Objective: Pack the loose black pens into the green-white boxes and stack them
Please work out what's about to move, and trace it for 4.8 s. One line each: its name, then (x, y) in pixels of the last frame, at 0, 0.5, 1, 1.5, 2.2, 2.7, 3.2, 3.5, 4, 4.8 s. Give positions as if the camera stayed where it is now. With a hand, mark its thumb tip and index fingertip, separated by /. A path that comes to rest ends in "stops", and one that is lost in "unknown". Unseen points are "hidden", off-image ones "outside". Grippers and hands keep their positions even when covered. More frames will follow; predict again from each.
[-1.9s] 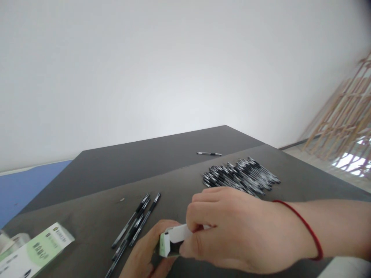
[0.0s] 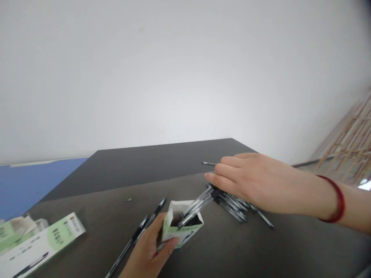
green-white pen box: (183, 227) (181, 228) (183, 228) (176, 234) (171, 235) (205, 257) (207, 254) (202, 250) (190, 237) (187, 227)
bunch of black pens: (199, 204) (194, 203) (189, 203) hidden hidden hidden hidden hidden hidden hidden
bunch of black pens: (139, 232) (139, 232) (139, 232) (139, 232) (139, 232) (139, 232) (126, 252) (148, 223) (147, 211) (205, 192)
left hand: (176, 234)/(178, 217) (176, 234)/(177, 216) (176, 236)/(177, 222) (176, 236)/(178, 226) (176, 238)/(179, 228) (180, 267)/(193, 247) (182, 271)/(194, 249) (182, 265)/(193, 245) (181, 249)/(182, 229) (182, 237)/(184, 220)
right hand: (220, 187)/(209, 182) (210, 184)/(207, 182) (206, 185)/(200, 184) (190, 224)/(186, 216) (175, 236)/(152, 218) (165, 200)/(159, 197) (133, 234)/(134, 234) (155, 208)/(155, 208) (161, 208)/(159, 205) (220, 169)/(224, 171)

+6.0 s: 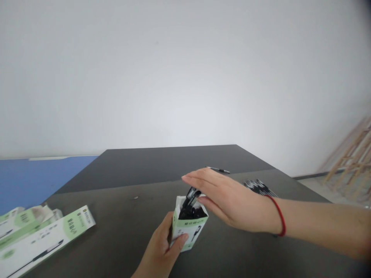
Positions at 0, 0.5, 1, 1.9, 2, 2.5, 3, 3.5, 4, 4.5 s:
green-white pen box: (189, 226) (183, 229) (166, 204) (187, 222) (187, 223) (188, 224) (187, 227) (182, 195) (180, 176) (179, 172)
green-white pen box: (42, 244) (42, 244) (42, 244) (42, 244) (42, 244) (42, 244) (42, 244) (42, 244) (69, 238) (170, 225)
left hand: (187, 232)/(188, 219) (184, 231)/(185, 220) (171, 207)/(166, 199) (174, 220)/(177, 205) (175, 220)/(177, 206) (172, 216)/(178, 202) (171, 225)/(183, 217) (131, 205)/(132, 194) (80, 236)/(89, 213) (160, 236)/(171, 208)
right hand: (198, 200)/(180, 182) (191, 224)/(176, 212) (204, 233)/(192, 206) (193, 207)/(183, 199) (192, 213)/(182, 201) (194, 212)/(180, 202) (192, 223)/(180, 211) (183, 173)/(181, 174) (183, 169)/(184, 167) (191, 174)/(191, 169)

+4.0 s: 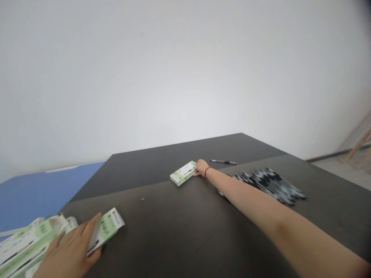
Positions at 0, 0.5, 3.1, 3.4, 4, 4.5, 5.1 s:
green-white pen box: (81, 246) (174, 229) (187, 223) (177, 223) (173, 236) (167, 246) (162, 247)
bunch of black pens: hidden hidden (220, 198) (236, 183) (202, 193) (201, 192) (211, 210)
left hand: (95, 240)/(100, 218) (169, 235)/(176, 207) (170, 230)/(171, 213) (169, 230)/(172, 213) (175, 227)/(176, 211) stops
right hand: (186, 166)/(187, 163) (195, 171)/(194, 165) (224, 199)/(222, 198) (231, 170)/(231, 172) (202, 201)/(200, 196) (189, 194)/(194, 193) (202, 221)/(201, 216)

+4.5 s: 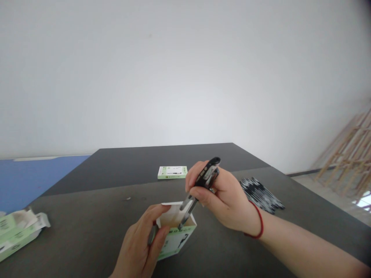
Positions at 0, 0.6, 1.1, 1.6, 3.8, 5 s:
bunch of black pens: (198, 191) (203, 211) (194, 214) (192, 210) hidden hidden
bunch of black pens: hidden hidden hidden hidden (210, 196) (203, 202)
right hand: (186, 192)/(191, 191) (193, 223)/(193, 217) (186, 223)/(191, 218) (188, 213)/(191, 210) (210, 201)/(212, 196) (205, 207)/(208, 203)

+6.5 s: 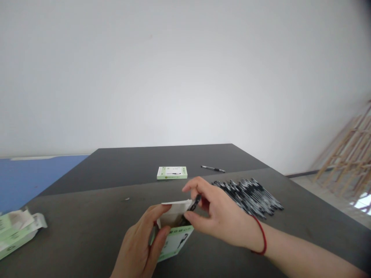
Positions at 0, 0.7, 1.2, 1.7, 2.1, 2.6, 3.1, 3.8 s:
bunch of black pens: hidden hidden hidden (209, 191) (205, 200) (212, 193) (197, 195) (198, 192)
right hand: (188, 214)/(184, 199) (208, 197)/(199, 194) (211, 202)/(213, 196) (206, 195)/(209, 189) (203, 202)/(206, 198) (218, 178)/(220, 178) (201, 176)/(202, 177) (199, 171)/(203, 171)

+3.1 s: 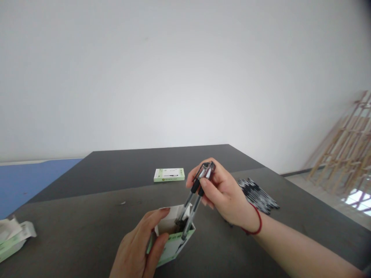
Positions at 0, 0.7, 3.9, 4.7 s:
green-white pen box: (173, 236) (174, 236) (173, 236) (181, 242)
bunch of black pens: hidden hidden (217, 190) (206, 212)
left hand: (163, 233)/(166, 214) (164, 236)/(168, 216) (169, 232)/(165, 213) (177, 251)/(176, 228)
right hand: (198, 179)/(199, 179) (197, 173)/(200, 173) (216, 188)/(215, 187) (206, 219)/(204, 206)

